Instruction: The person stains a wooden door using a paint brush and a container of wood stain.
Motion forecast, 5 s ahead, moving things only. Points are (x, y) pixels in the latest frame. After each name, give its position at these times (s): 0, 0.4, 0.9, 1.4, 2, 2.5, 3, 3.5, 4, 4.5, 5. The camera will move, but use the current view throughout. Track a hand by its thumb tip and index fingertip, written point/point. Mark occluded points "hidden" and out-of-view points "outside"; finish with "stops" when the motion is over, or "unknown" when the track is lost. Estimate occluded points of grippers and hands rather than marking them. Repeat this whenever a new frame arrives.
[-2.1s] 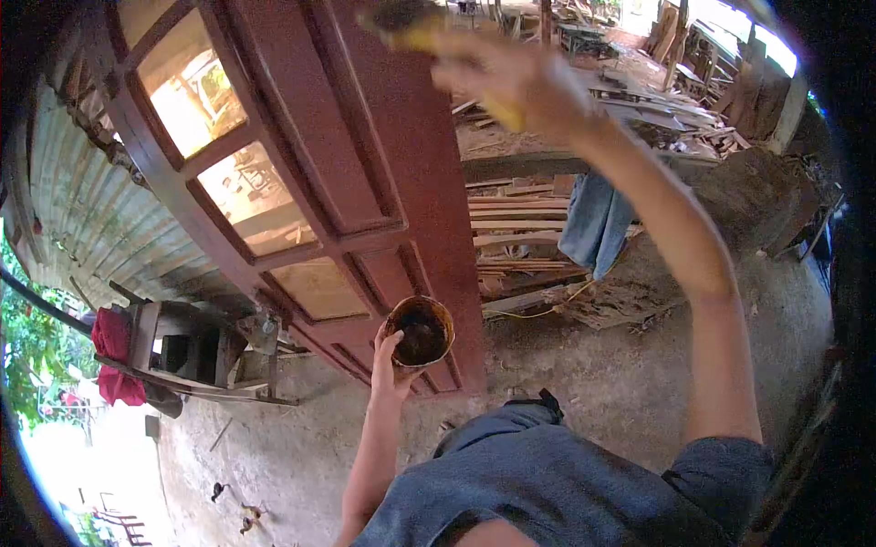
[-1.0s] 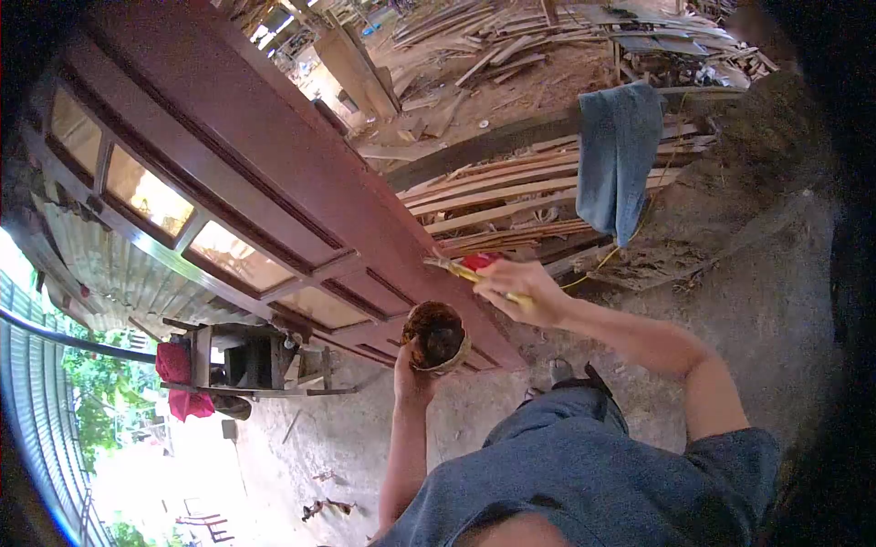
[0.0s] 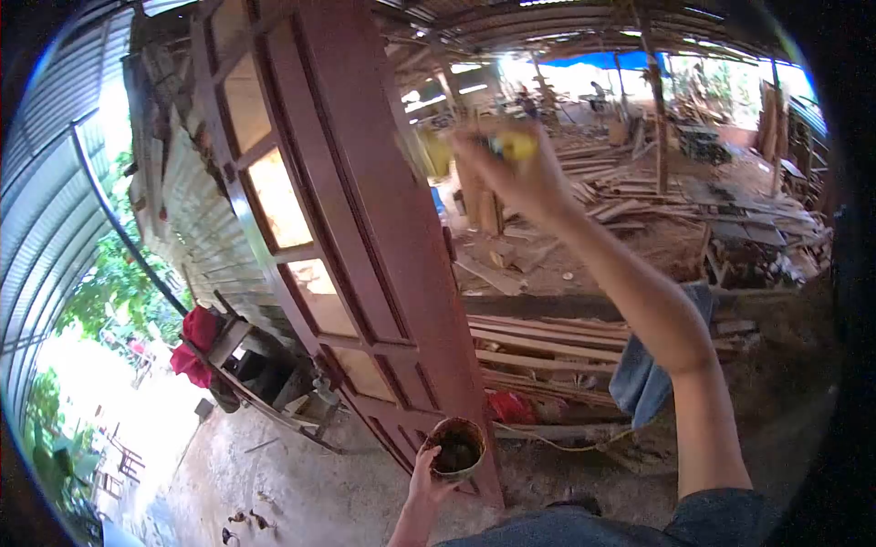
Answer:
yellow-handled paint brush: (458, 148) (381, 10) (502, 263) (499, 401) (512, 399) (521, 435) (514, 400) (520, 452) (510, 460) (512, 344) (441, 83)
round container of wood stain: (454, 449) (484, 432) (493, 435) (468, 463) (438, 490) (452, 480) (455, 484) (452, 488) (457, 486) (469, 458) (477, 440)
left hand: (440, 447)/(443, 434) (469, 438)/(465, 427) (475, 439)/(478, 429) (447, 467)/(453, 458) (420, 491)/(426, 485) (432, 478)/(441, 473) (438, 477)/(446, 475) (437, 480)/(444, 480) (442, 480)/(446, 480) (450, 458)/(462, 454) (462, 446)/(464, 437)
right hand: (455, 144)/(450, 138) (376, 20)/(369, 6) (524, 304)/(503, 282) (516, 423)/(508, 415) (519, 386)/(515, 389) (525, 425)/(520, 428) (519, 391)/(512, 397) (533, 444)/(527, 445) (510, 453)/(505, 455) (527, 327)/(519, 331) (442, 91)/(436, 79)

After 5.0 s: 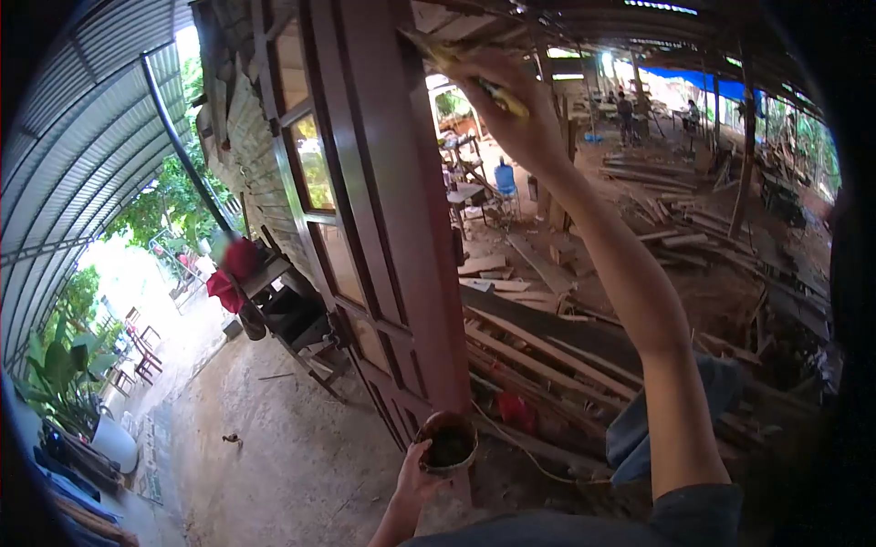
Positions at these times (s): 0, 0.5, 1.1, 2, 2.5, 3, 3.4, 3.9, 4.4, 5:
yellow-handled paint brush: (463, 71) (447, 33) (428, 38) (432, 267) (460, 179) (422, 424) (403, 307) (480, 416) (459, 198) (395, 156)
round container of wood stain: (446, 443) (448, 434) (444, 438) (433, 447) (418, 456) (427, 447) (444, 444) (431, 447) (423, 446) (407, 454)
left hand: (429, 444)/(437, 435) (419, 390)/(427, 379) (423, 398)/(428, 386) (415, 449)/(415, 438) (398, 455)/(402, 448) (406, 446)/(404, 433) (427, 446)/(420, 429) (415, 449)/(411, 438) (406, 449)/(405, 439) (390, 458)/(389, 444)
right hand: (463, 80)/(457, 65) (473, 65)/(455, 38) (458, 76)/(430, 63) (465, 316)/(444, 305) (441, 194)/(438, 187) (436, 448)/(425, 439) (424, 325)/(406, 312) (504, 436)/(492, 430) (489, 243)/(454, 232) (373, 174)/(360, 153)

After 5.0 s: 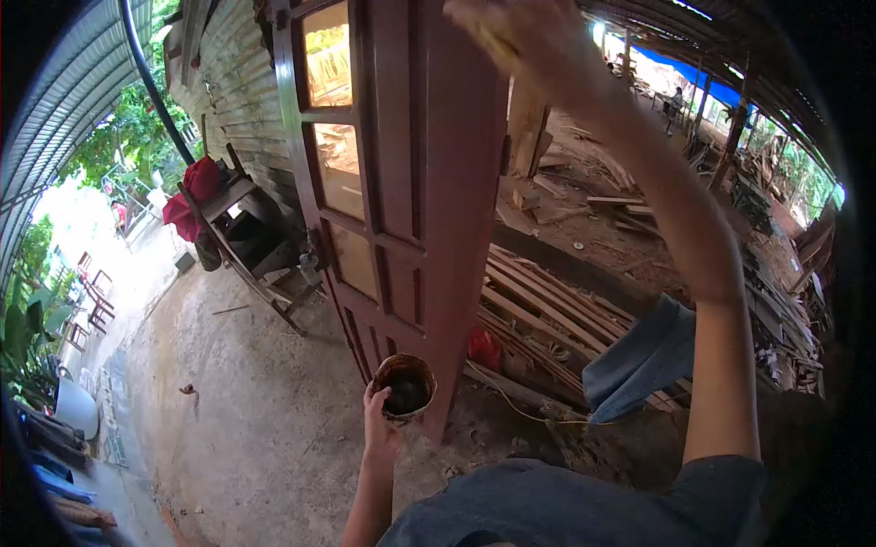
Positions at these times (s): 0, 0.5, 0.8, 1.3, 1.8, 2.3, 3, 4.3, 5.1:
yellow-handled paint brush: (495, 41) (417, 273) (410, 57) (401, 142) (354, 173) outside (320, 160) outside outside
round container of wood stain: (404, 386) (392, 387) (384, 371) (369, 339) (344, 333) (329, 335) (340, 336) (332, 280) (296, 266)
left hand: (388, 391)/(382, 376) (377, 391)/(368, 377) (369, 375)/(363, 362) (351, 337)/(352, 326) (326, 328)/(332, 316) (313, 330)/(317, 320) (324, 326)/(329, 320) (318, 282)/(324, 276) (284, 265)/(293, 261)
right hand: (463, 52)/(453, 28) (430, 287)/(427, 281) (391, 66)/(396, 62) (404, 179)/(397, 164) (349, 188)/(352, 182) outside (324, 172)/(327, 165) outside outside

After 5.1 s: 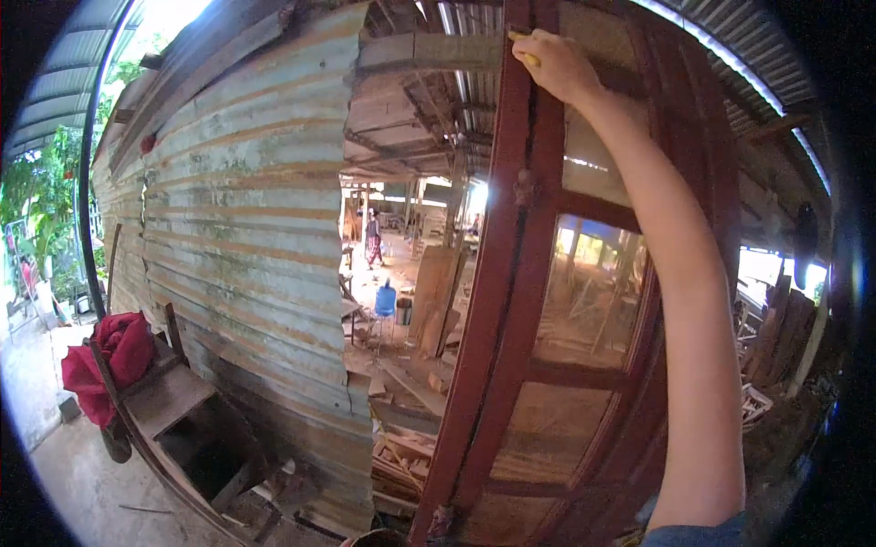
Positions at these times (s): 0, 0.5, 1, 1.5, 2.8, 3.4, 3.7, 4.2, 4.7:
yellow-handled paint brush: (523, 49) (524, 189) (474, 476) (524, 383) (486, 146) (518, 3) (536, 6) (533, 51) hidden
round container of wood stain: (376, 540) outside outside outside outside hidden hidden hidden (381, 501)
left hand: (363, 544)/(358, 531) outside/(374, 544) outside outside outside (352, 484)/(368, 482) (369, 440)/(383, 440) (395, 433)/(406, 436) (366, 486)/(375, 485)
right hand: (520, 59)/(520, 55) (539, 220)/(534, 210) (477, 510)/(476, 496) (525, 375)/(527, 373) (461, 126)/(471, 120) (498, 14)/(501, 9) (520, 11)/(521, 4) (511, 46)/(520, 40) (470, 225)/(473, 218)

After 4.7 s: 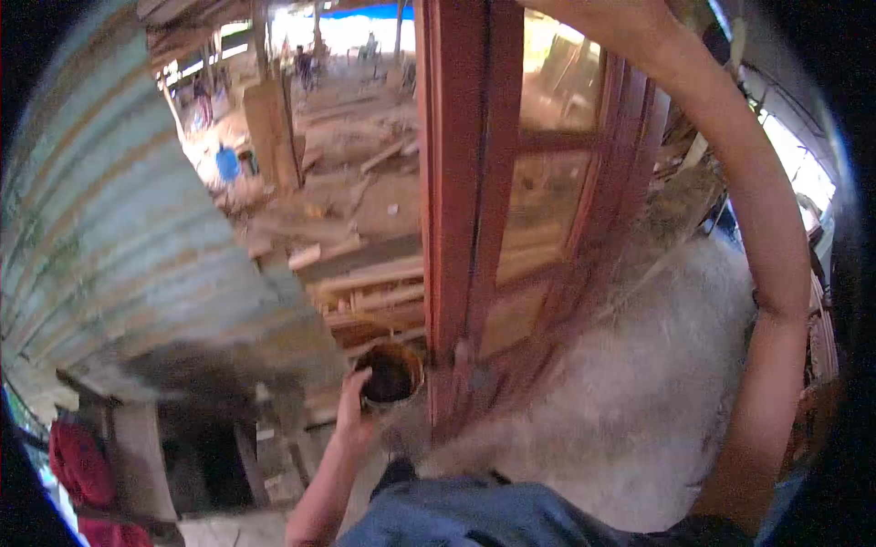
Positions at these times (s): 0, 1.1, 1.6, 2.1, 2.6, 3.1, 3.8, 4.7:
yellow-handled paint brush: hidden (431, 407) (451, 408) (524, 421) (522, 385) (469, 419) (532, 385) (514, 398)
round container of wood stain: (389, 376) (357, 502) (361, 503) (379, 483) (409, 472) (416, 466) (473, 439) (438, 458)
left hand: (366, 373)/(368, 363) (335, 504)/(345, 488) (341, 501)/(352, 490) (362, 474)/(370, 468) (397, 462)/(404, 458) (409, 456)/(410, 454) (470, 426)/(467, 427) (433, 446)/(432, 445)
right hand: outside (430, 438)/(433, 427) (448, 427)/(446, 420) (545, 404)/(534, 395) (535, 395)/(527, 385) (460, 438)/(467, 425) (525, 401)/(525, 392) (520, 398)/(516, 395)

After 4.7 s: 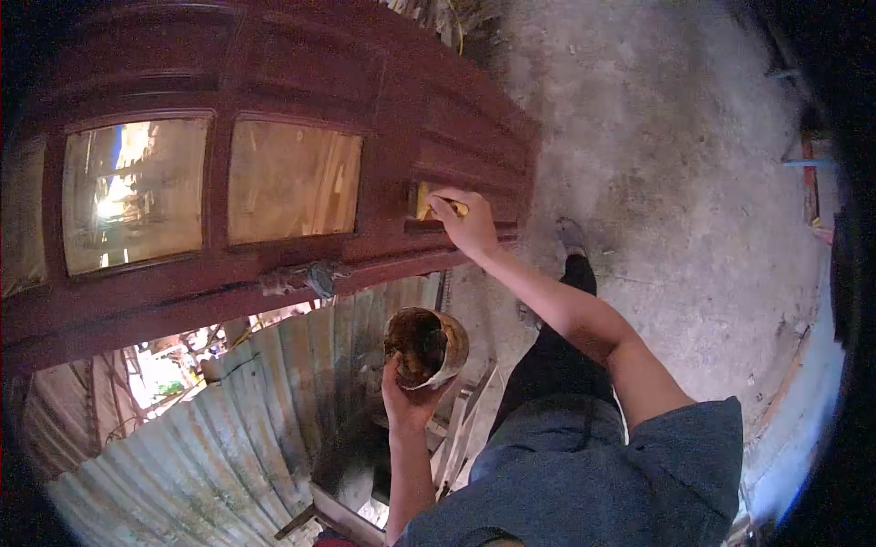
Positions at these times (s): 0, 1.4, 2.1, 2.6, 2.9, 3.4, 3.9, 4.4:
yellow-handled paint brush: (434, 204) (446, 172) (402, 118) (389, 246) (389, 140) (265, 16) (374, 68) (392, 127)
round container of wood stain: (424, 349) (434, 344) (417, 359) (420, 351) (414, 337) (393, 326) (416, 310) (411, 296)
left hand: (395, 355)/(415, 338) (405, 351)/(423, 335) (389, 371)/(406, 353) (393, 363)/(409, 346) (386, 353)/(403, 334) (370, 348)/(384, 324) (388, 331)/(404, 312) (382, 318)/(398, 299)
right hand: (438, 198)/(435, 195) (452, 174)/(445, 170) (406, 139)/(402, 129) (412, 252)/(402, 245) (397, 130)/(390, 129) (294, 29)/(277, 25) (406, 91)/(387, 81) (419, 148)/(407, 144)

